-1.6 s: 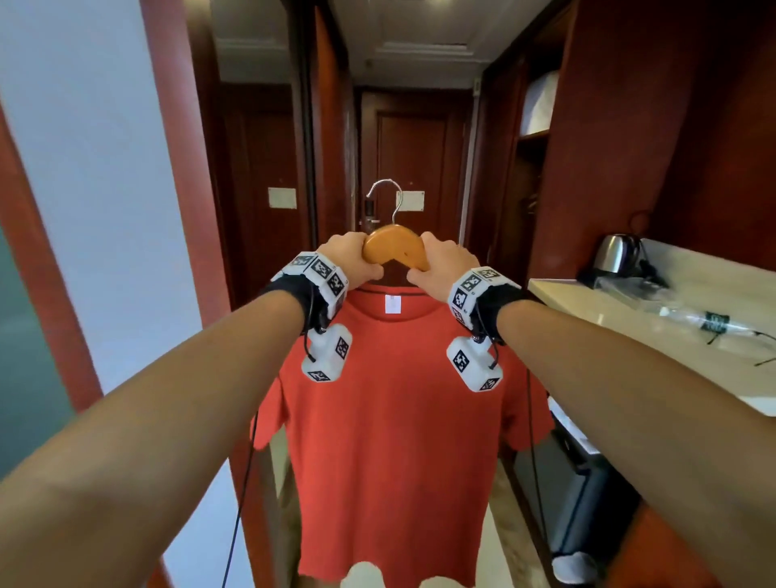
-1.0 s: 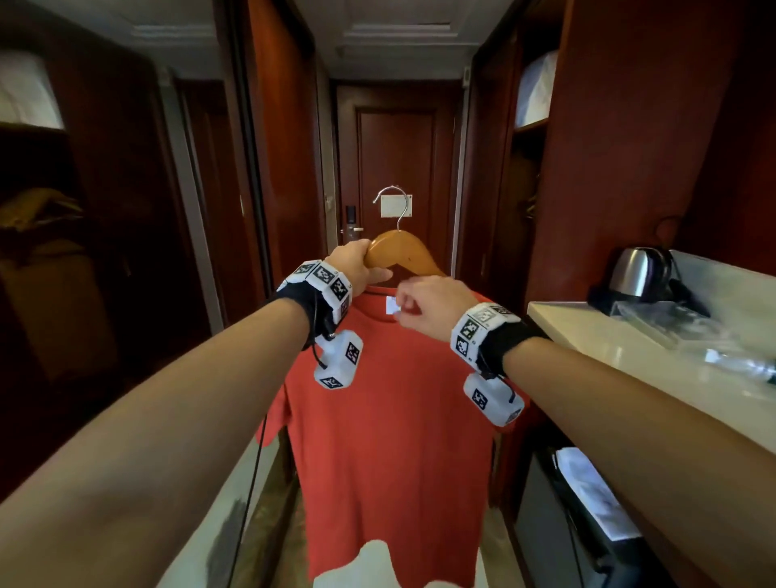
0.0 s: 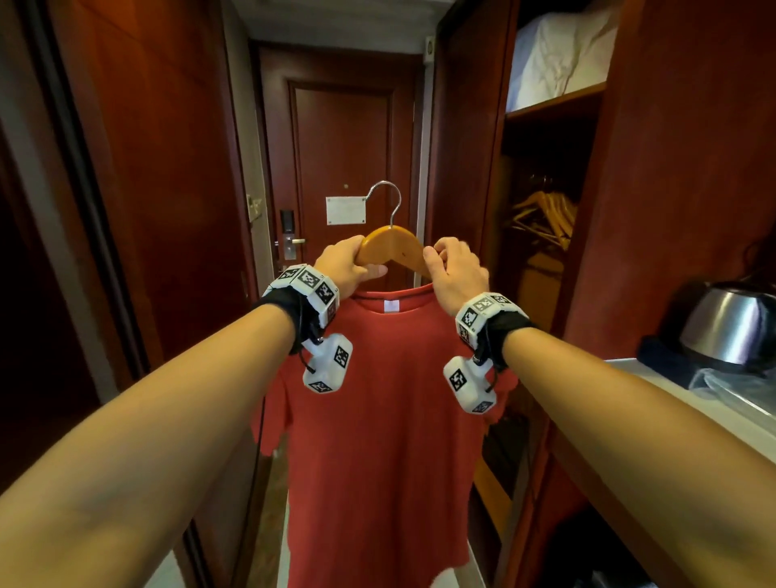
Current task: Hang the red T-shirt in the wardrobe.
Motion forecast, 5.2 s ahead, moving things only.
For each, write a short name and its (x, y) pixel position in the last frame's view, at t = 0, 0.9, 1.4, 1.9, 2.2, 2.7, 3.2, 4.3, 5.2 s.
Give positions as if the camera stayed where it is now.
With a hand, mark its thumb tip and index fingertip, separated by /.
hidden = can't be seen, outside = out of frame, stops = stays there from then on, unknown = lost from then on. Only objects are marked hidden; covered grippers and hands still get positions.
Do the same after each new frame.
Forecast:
red T-shirt: (382, 436) (443, 319) (507, 307) (541, 285) (557, 276) (546, 271) (536, 277) (527, 282) (525, 274)
wooden hanger: (390, 242) (453, 206) (510, 197) (540, 185) (549, 179) (546, 184) (536, 195) stops
left hand: (387, 270)/(373, 261) (449, 220)/(440, 218) (497, 211)/(491, 208) (521, 200)/(524, 193) (532, 197)/(533, 195) (536, 190)/(531, 196) (525, 187)/(524, 194) (540, 194)/(530, 192) (539, 199)/(530, 190)
right hand: (430, 249)/(433, 258) (466, 226)/(475, 221) (516, 210)/(526, 206) (542, 194)/(552, 192) (552, 186)/(560, 185) (547, 191)/(555, 191) (533, 203)/(540, 200) (530, 211)/(539, 211) (540, 222)/(550, 218)

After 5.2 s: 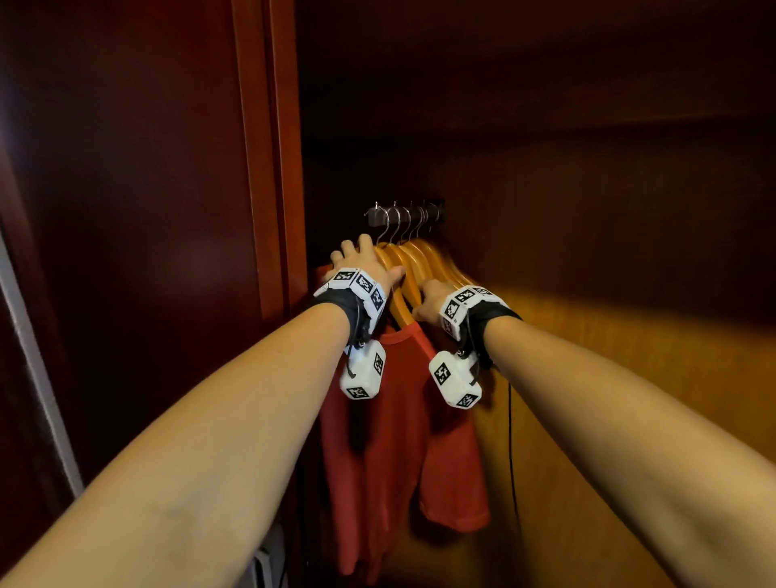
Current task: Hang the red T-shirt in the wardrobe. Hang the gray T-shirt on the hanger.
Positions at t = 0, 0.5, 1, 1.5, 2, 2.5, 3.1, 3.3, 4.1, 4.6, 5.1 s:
red T-shirt: (394, 436) (396, 444) (419, 460) (419, 460) (419, 460) (419, 460) hidden hidden hidden hidden hidden
wooden hanger: (403, 257) (406, 255) (417, 235) (518, 241) outside hidden hidden hidden hidden hidden hidden
left hand: (403, 267)/(363, 241) (406, 266)/(362, 242) (408, 249)/(386, 250) (484, 239)/(469, 240) outside unknown
right hand: (407, 318)/(416, 300) (412, 297)/(414, 294) (430, 266)/(442, 265) (529, 272)/(558, 286) outside unknown

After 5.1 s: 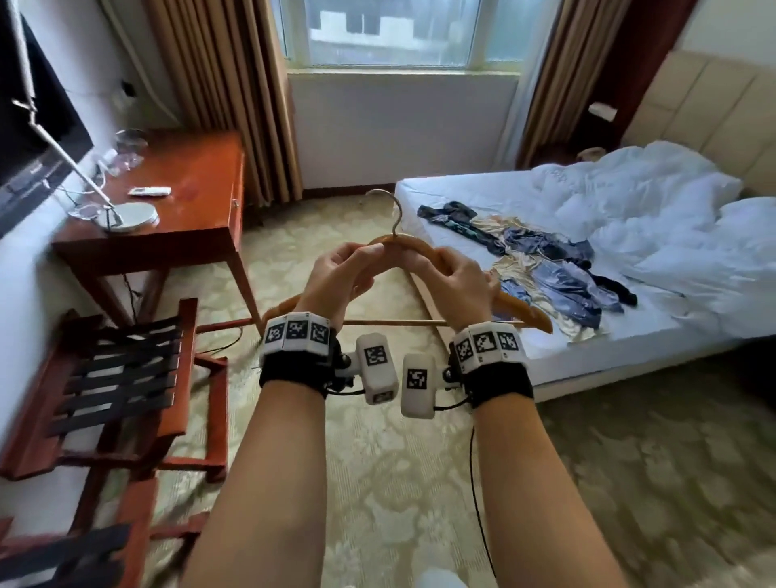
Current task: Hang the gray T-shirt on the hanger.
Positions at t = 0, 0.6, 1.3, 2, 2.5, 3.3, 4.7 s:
wooden hanger: (396, 249) (447, 148) (524, 118) (567, 156) (589, 198) (589, 242) (575, 230)
gray T-shirt: (543, 245) (543, 245) (543, 245) (543, 245) (543, 245) (554, 231) (560, 226)
left hand: (381, 247)/(378, 252) (439, 147)/(435, 150) (517, 115)/(515, 117) (557, 150)/(558, 151) (554, 185)/(553, 187) (558, 236)/(558, 240) (568, 213)/(565, 215)
right hand: (408, 248)/(419, 272) (453, 143)/(455, 161) (520, 116)/(523, 130) (561, 160)/(562, 161) (583, 200)/(584, 198) (582, 237)/(584, 243) (566, 226)/(575, 228)

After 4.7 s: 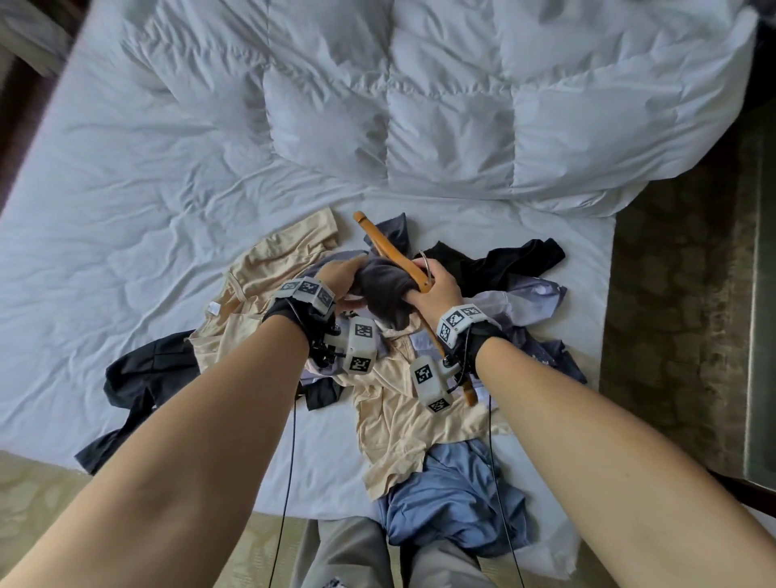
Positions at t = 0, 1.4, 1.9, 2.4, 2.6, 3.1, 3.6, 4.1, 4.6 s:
gray T-shirt: (378, 281) (456, 165) (273, 274) (3, 284) (6, 307) outside outside outside outside

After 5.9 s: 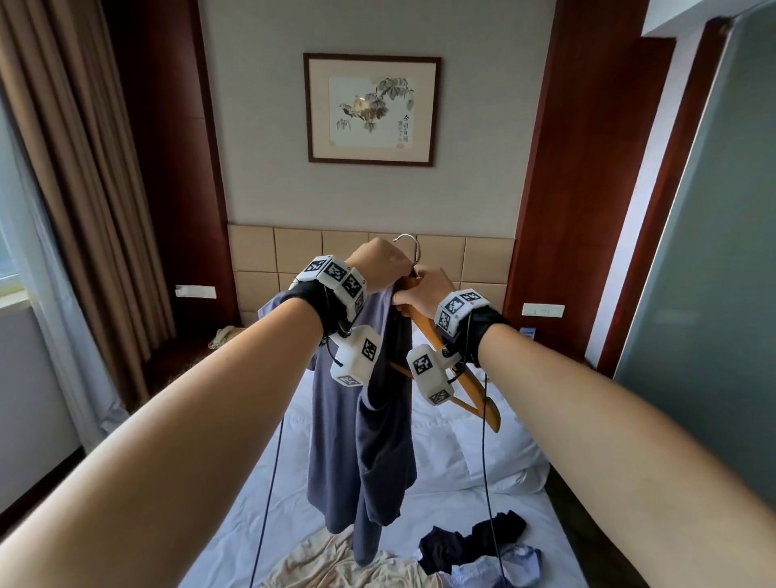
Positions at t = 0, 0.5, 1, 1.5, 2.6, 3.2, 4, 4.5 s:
wooden hanger: (406, 289) (407, 276) (402, 277) (400, 276) (381, 249) (389, 260) (399, 260) (409, 270)
gray T-shirt: (361, 412) (370, 416) (354, 422) (349, 419) (382, 393) (388, 400) (424, 421) (417, 430)
left hand: (405, 267)/(409, 279) (431, 263)/(394, 295) (417, 262)/(392, 279) (430, 267)/(396, 279) (391, 238)/(370, 255) (397, 248)/(376, 266) (406, 246)/(389, 269) (424, 247)/(397, 276)
right hand: (398, 302)/(400, 294) (398, 295)/(399, 284) (421, 273)/(404, 283) (422, 297)/(418, 295) (499, 334)/(500, 336) (480, 318)/(490, 331) (423, 282)/(412, 278) (428, 300)/(422, 282)

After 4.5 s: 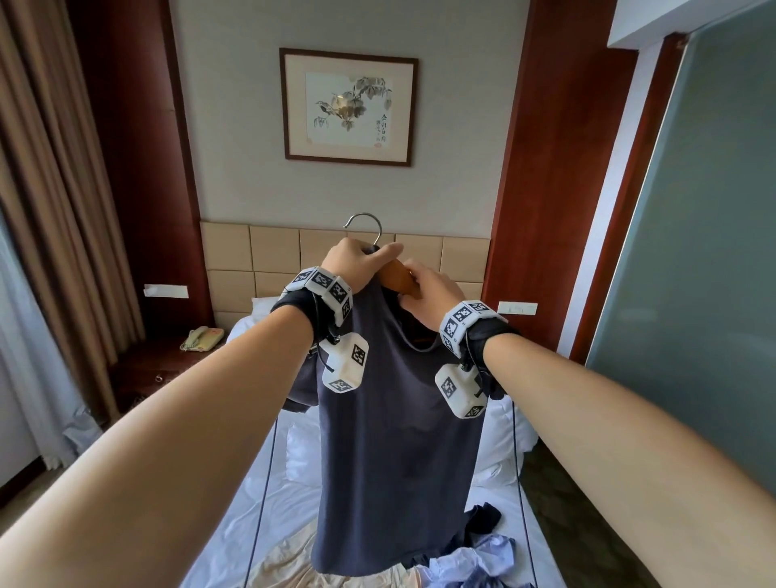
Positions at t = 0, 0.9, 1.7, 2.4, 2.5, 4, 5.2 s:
wooden hanger: (386, 267) (425, 239) (453, 237) (393, 249) (386, 251) (344, 232) (433, 254)
gray T-shirt: (394, 424) (391, 422) (369, 394) (388, 426) (389, 426) (359, 415) (396, 453)
left hand: (400, 244)/(374, 273) (339, 257)/(330, 283) (276, 254)/(282, 274) (340, 247)/(349, 260) (357, 242)/(356, 260) (349, 218)/(331, 245) (428, 246)/(415, 265)
right hand: (404, 296)/(398, 279) (440, 267)/(448, 251) (457, 263)/(470, 256) (405, 276)/(418, 268) (400, 280)/(413, 270) (495, 303)/(492, 310) (450, 294)/(447, 297)

